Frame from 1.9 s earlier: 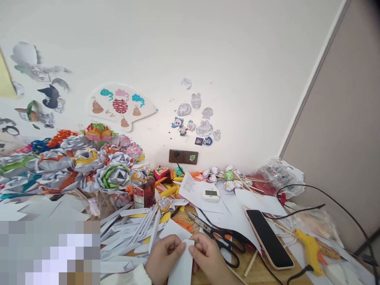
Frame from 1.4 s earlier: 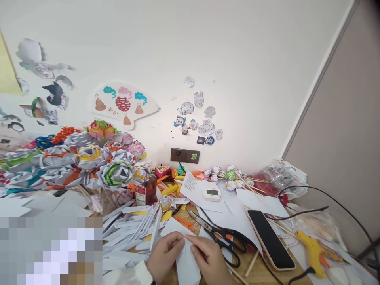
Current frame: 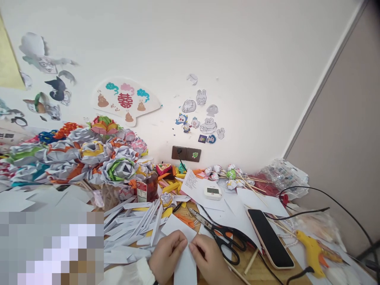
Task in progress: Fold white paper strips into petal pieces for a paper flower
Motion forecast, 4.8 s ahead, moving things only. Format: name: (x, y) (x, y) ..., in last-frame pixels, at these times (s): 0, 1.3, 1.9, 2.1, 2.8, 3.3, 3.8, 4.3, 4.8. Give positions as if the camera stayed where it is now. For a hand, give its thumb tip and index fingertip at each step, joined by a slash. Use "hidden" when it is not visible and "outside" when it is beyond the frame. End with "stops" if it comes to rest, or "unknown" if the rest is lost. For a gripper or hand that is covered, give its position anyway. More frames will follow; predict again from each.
white folded paper petal: (186, 265) (187, 236) (188, 238) (190, 238) (190, 240) (191, 242) (191, 246) (191, 249) (191, 251)
left hand: (189, 239)/(185, 251) (181, 225)/(176, 235) (182, 226)/(181, 228) (185, 229)/(183, 226) (188, 234)/(185, 234) (188, 234)/(187, 236) (190, 238)/(189, 241) (192, 240)/(191, 244) (189, 242)/(190, 247)
right hand: (192, 244)/(193, 256) (198, 233)/(195, 241) (200, 233)/(194, 233) (200, 232)/(195, 227) (198, 237)/(195, 232) (198, 234)/(196, 235) (196, 237)/(193, 239) stops

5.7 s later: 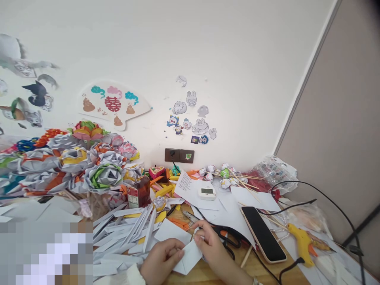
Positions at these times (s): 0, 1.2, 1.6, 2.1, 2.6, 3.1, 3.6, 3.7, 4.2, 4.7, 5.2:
white folded paper petal: (188, 256) (175, 242) (182, 235) (186, 237) (190, 234) (189, 236) (188, 238) (188, 238) (189, 240) stops
left hand: (188, 249)/(186, 255) (178, 232)/(175, 234) (180, 230)/(176, 214) (184, 230)/(182, 223) (185, 229)/(188, 231) (183, 227)/(186, 230) (187, 232)/(187, 230) (188, 233)/(187, 231) (190, 234)/(190, 236) (190, 235)/(190, 239) (190, 235)/(189, 242)
right hand: (194, 236)/(193, 230) (180, 266)/(181, 248) (184, 251)/(186, 256) (198, 235)/(197, 242) (197, 231)/(193, 231) (198, 233)/(191, 231) (196, 235)/(192, 236) (195, 236)/(192, 237) (195, 236)/(193, 237) (194, 237)/(192, 240) (195, 240)/(191, 242)

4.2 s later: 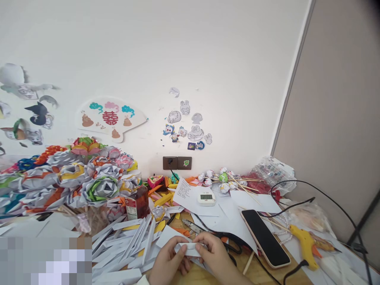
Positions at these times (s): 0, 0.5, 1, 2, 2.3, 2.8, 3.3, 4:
right hand: (195, 245)/(193, 246) (194, 246)/(192, 250) (195, 249)/(191, 251) (194, 247)/(193, 256) (196, 244)/(191, 249) (197, 250)/(192, 248) (197, 248)/(190, 247) (195, 245)/(193, 245)

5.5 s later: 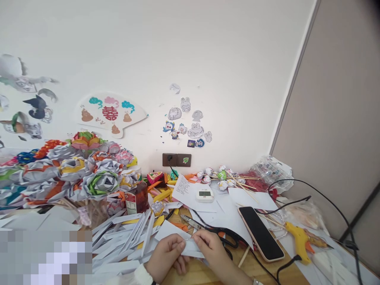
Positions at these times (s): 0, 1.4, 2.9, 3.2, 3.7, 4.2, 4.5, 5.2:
white folded paper petal: (191, 248) (188, 247) (188, 242) (189, 241) (187, 238) stops
left hand: (188, 240)/(186, 249) (187, 236)/(185, 246) (186, 236)/(184, 239) (186, 237)/(183, 234) (183, 234)/(180, 234) (182, 232)/(180, 233) (180, 230)/(180, 235) (181, 231)/(182, 236)
right hand: (194, 237)/(192, 247) (193, 241)/(187, 240) (193, 241)/(188, 241) (194, 247)/(190, 237) (192, 240)/(194, 244) (195, 232)/(194, 243) (196, 231)/(194, 241) (197, 231)/(199, 243)

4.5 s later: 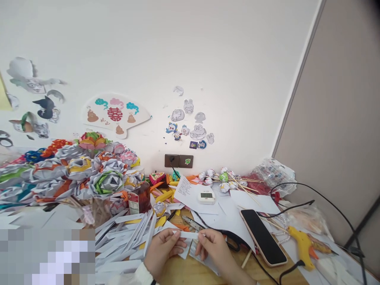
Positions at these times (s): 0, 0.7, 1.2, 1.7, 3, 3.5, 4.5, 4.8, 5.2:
white folded paper petal: (189, 235) (190, 237) (195, 241) (195, 242) (179, 227) (131, 263) stops
white rectangular paper strip: (170, 226) (170, 226) (170, 226) (170, 226) (170, 226) (172, 236) (183, 236) (195, 254) (199, 249)
left hand: (182, 231)/(182, 236) (183, 232)/(184, 237) (194, 246)/(189, 253) (194, 250)/(192, 261) (174, 235)/(171, 256) (178, 257)/(185, 240) (175, 232)/(175, 240) (185, 240)/(182, 253) (184, 239)/(186, 249)
right hand: (198, 232)/(195, 242) (199, 232)/(200, 245) (197, 234)/(201, 245) (196, 239)/(201, 254) (209, 228)/(204, 246) (195, 245)/(197, 262) (196, 243)/(195, 224) (190, 270)/(190, 229) (201, 244)/(191, 245)

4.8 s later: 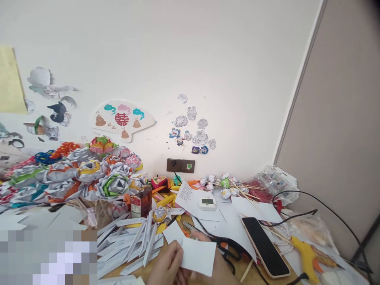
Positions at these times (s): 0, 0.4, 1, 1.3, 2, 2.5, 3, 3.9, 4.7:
left hand: (186, 246)/(182, 259) (184, 245)/(186, 255) (193, 261)/(187, 275) (196, 264)/(186, 273) (195, 269)/(187, 274) (195, 269)/(188, 282) (197, 264)/(190, 281) (196, 265)/(188, 280) (193, 261)/(186, 273)
right hand: (190, 276)/(191, 234) (201, 251)/(192, 252) (202, 247)/(190, 256) (202, 244)/(190, 255) (208, 236)/(191, 254) (207, 238)/(191, 255) (191, 265)/(187, 250) (212, 231)/(193, 238) (188, 272)/(185, 250)

